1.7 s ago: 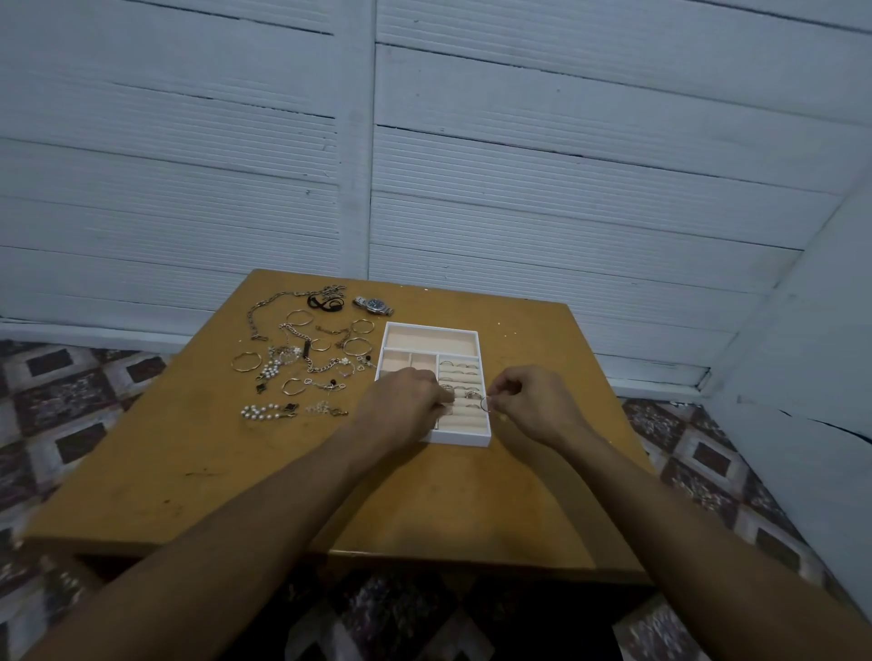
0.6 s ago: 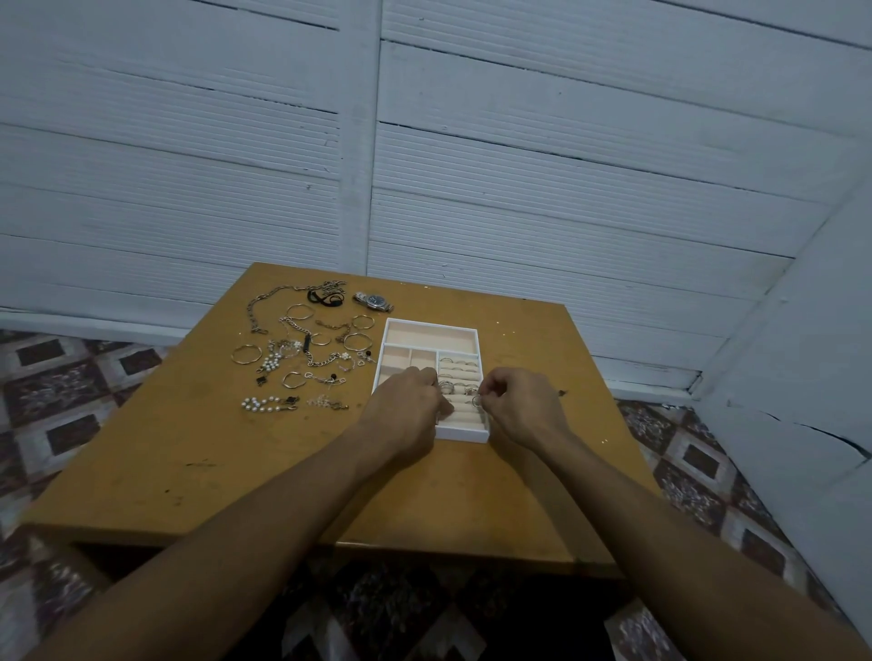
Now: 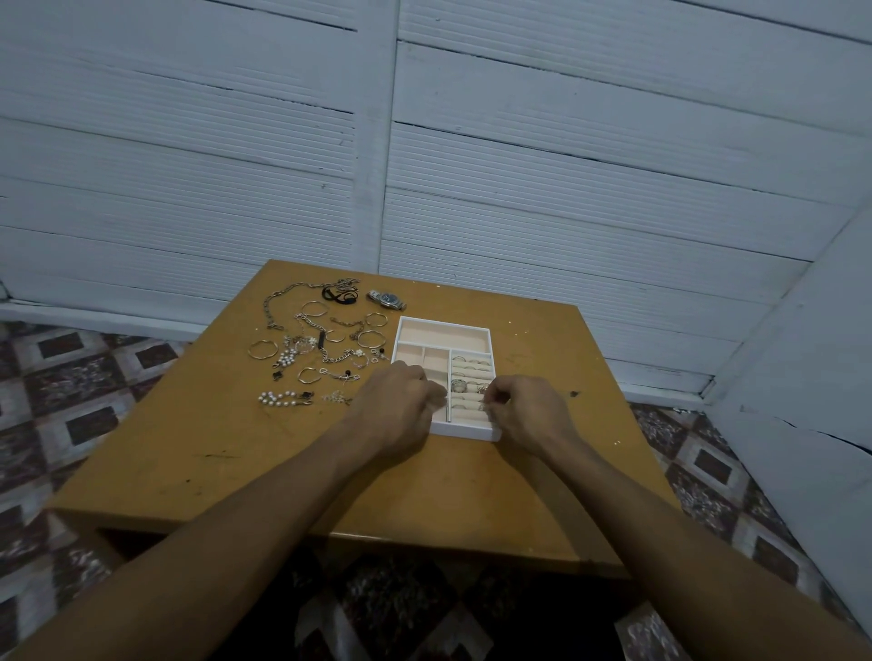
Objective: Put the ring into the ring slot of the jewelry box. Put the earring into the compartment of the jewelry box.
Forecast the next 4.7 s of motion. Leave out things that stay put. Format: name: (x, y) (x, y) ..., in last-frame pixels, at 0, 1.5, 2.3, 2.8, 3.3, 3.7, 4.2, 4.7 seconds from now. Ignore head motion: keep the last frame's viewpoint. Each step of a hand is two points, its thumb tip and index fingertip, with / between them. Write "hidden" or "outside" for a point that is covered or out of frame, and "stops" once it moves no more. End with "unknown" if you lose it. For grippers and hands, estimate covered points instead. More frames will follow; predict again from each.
pearl bracelet with black charm: (285, 398) (285, 398) (285, 398) (273, 399) (284, 393) (303, 359) (357, 371) (398, 386)
left hand: (441, 393)/(447, 384) (435, 399)/(443, 384) (254, 387)/(266, 375) (241, 394)/(251, 382) (249, 391)/(258, 375) (272, 352)/(287, 343) (335, 350)/(394, 365) (383, 360)/(423, 369)
right hand: (493, 399)/(486, 402) (486, 401)/(475, 390) (319, 391)/(312, 377) (286, 394)/(292, 395) (293, 369)/(295, 371) (312, 320)/(309, 326) (358, 297)/(358, 304) (394, 334)/(392, 335)

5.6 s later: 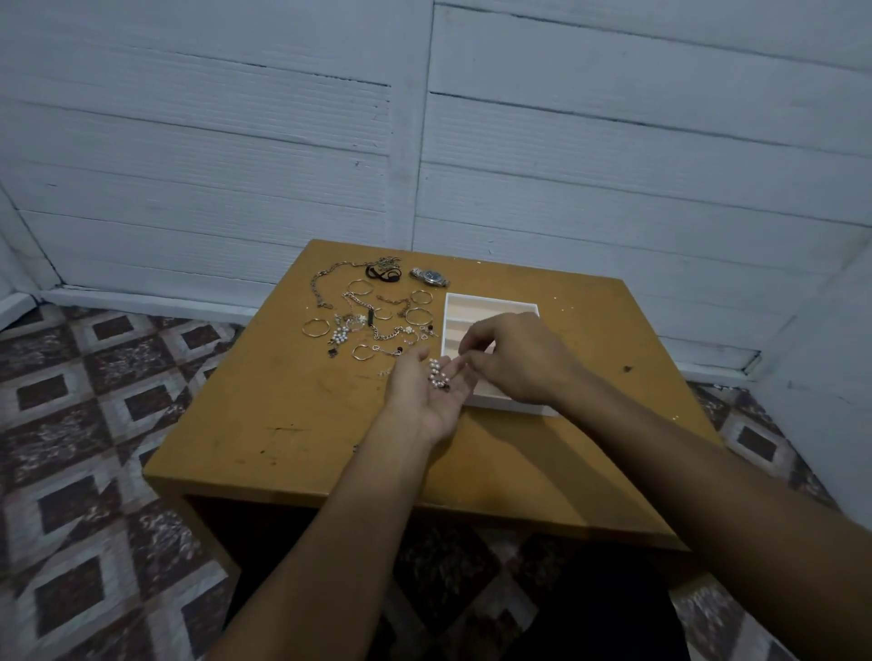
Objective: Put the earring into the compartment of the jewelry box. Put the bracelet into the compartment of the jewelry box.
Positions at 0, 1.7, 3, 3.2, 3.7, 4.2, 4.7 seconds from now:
pearl bracelet with black charm: (439, 375) (451, 382) hidden hidden (460, 387) stops
left hand: (437, 346)/(459, 354) (464, 372)/(465, 370) (364, 347)/(372, 347) (352, 351)/(358, 350) (373, 344)/(361, 337) (371, 352)/(359, 342) (372, 349)/(361, 334)
right hand: (471, 351)/(459, 355) (501, 384)/(493, 388) (437, 361)/(430, 363) (423, 353)/(413, 349) (426, 314)/(418, 313) (411, 313)/(414, 316) (413, 306)/(415, 307)

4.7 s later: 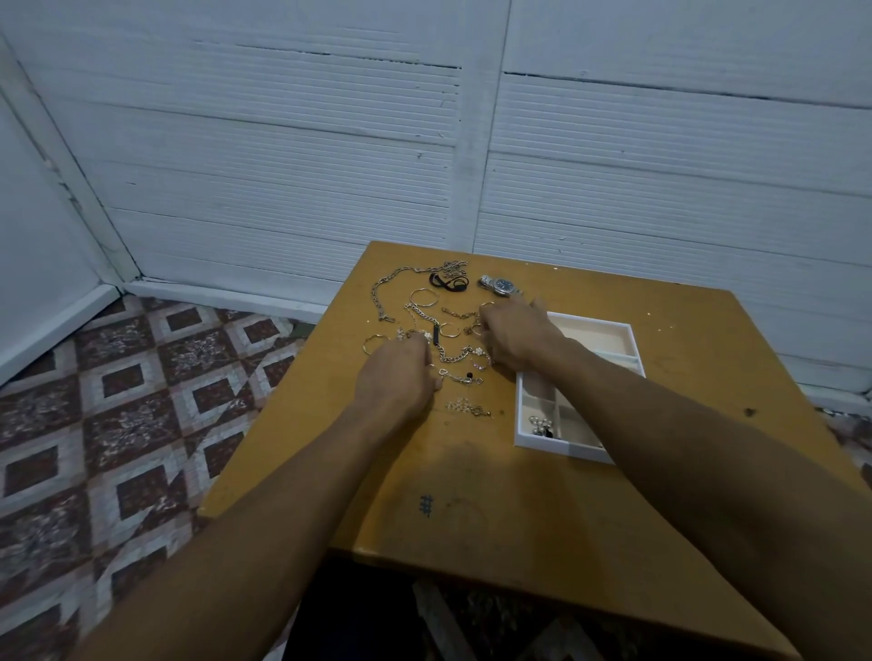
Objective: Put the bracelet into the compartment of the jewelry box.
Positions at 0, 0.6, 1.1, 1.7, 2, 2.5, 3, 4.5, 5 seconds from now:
thin hoop earring: (482, 331) (559, 320) (616, 334) (607, 344) (604, 346) (601, 347) (608, 348) stops
thin hoop earring: (435, 380) (439, 380) (498, 364) (560, 356) (585, 336) (593, 334) (614, 341) hidden hidden
left hand: (439, 375)/(427, 357) (434, 376)/(436, 375) (493, 355)/(497, 347) (555, 351)/(557, 345) (575, 329)/(579, 325) (587, 324)/(590, 321) (601, 332)/(613, 333) (459, 331)/(445, 318) (456, 331)/(440, 317)
right hand: (485, 325)/(486, 324) (570, 294)/(560, 300) (635, 320)/(626, 322) (619, 329)/(611, 327) (615, 341)/(608, 327) (617, 352)/(606, 332) (670, 325)/(652, 313) (530, 309)/(525, 294) (502, 311)/(500, 306)

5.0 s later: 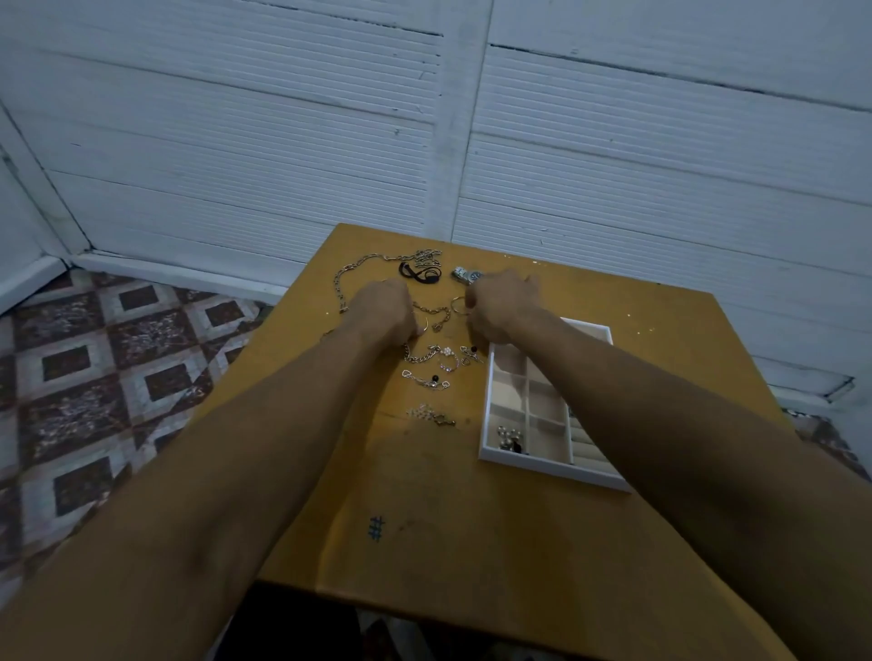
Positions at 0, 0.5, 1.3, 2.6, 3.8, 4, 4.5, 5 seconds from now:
thin hoop earring: (461, 305) (462, 308) (461, 306) (533, 310) (580, 350) (579, 350) (587, 351) (587, 351)
thin hoop earring: (416, 328) (410, 316) (397, 313) (456, 323) (543, 334) (543, 338) (578, 337) (597, 350)
left hand: (424, 327)/(407, 311) (401, 304)/(408, 307) (402, 312)/(392, 312) (453, 313)/(453, 316) (536, 326)/(541, 324) (535, 330)/(539, 329) (571, 327)/(576, 328) (583, 335)/(585, 328)
right hand: (475, 307)/(473, 301) (477, 298)/(471, 301) (465, 303)/(464, 289) (536, 296)/(538, 290) (592, 331)/(584, 327) (592, 336)/(584, 331) (622, 326)/(611, 327) (639, 341)/(630, 341)

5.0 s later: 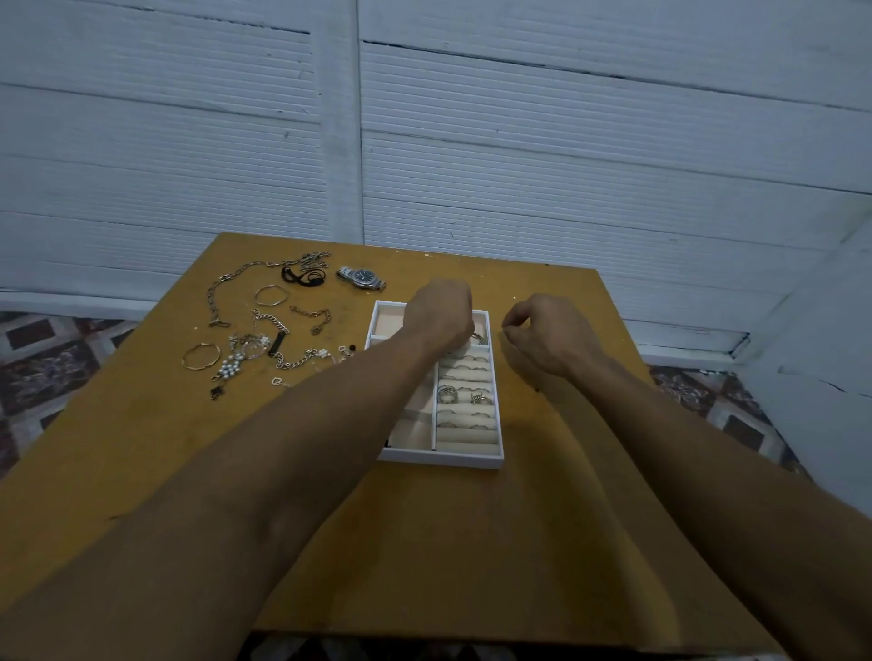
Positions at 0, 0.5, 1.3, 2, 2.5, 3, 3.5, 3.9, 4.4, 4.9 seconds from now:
large gold hoop earring: (202, 356) (202, 356) (202, 356) (185, 361) (170, 384) (172, 385) (180, 384) (187, 385) (189, 387) (195, 383)
left hand: (462, 322)/(465, 315) (463, 325)/(467, 322) (220, 335)/(219, 322) (201, 369)/(179, 347) (165, 379)/(168, 364) (153, 385)/(165, 372) (170, 380)/(174, 375) (177, 379)/(182, 375) (180, 380)/(183, 376) (179, 375)/(189, 370)
right hand: (509, 322)/(504, 322) (514, 327)/(508, 331) (344, 313)/(340, 298) (312, 313)/(307, 304) (284, 296)/(278, 291) (280, 302)/(267, 303) (279, 298)/(275, 287) (283, 297)/(278, 298) (279, 307)/(282, 290) (271, 302)/(276, 278)

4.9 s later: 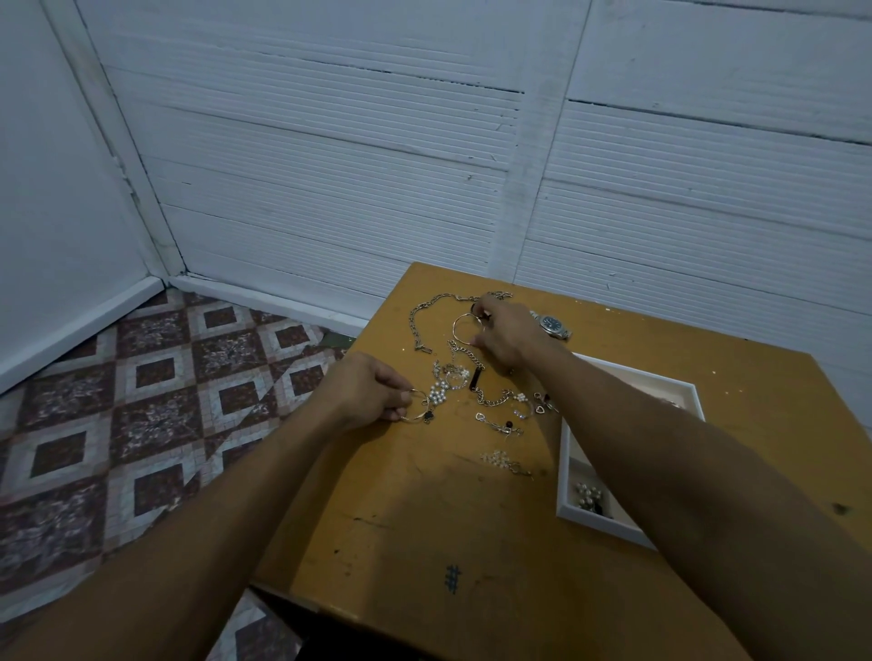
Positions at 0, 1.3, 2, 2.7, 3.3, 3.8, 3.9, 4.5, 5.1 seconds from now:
large gold hoop earring: (414, 405) (416, 412) (521, 404) (628, 405) (637, 407) (654, 399) (664, 399) (679, 408) (672, 407)
large gold hoop earring: (469, 328) (496, 332) (654, 376) (671, 401) (665, 407) (678, 409) stops
left hand: (404, 395)/(409, 391) (406, 400)/(413, 396) (518, 390)/(522, 385) (618, 387)/(619, 383) (634, 392)/(633, 389) (639, 384)/(644, 386) (650, 382)/(657, 385) (667, 393)/(676, 401) (662, 376)/(654, 378)
right hand: (469, 337)/(474, 314) (490, 311)/(482, 309) (668, 347)/(656, 343) (674, 382)/(665, 380) (688, 396)/(665, 390) (705, 385)/(693, 382) (721, 387)/(706, 384) (753, 409)/(737, 397) (755, 404)/(734, 395)

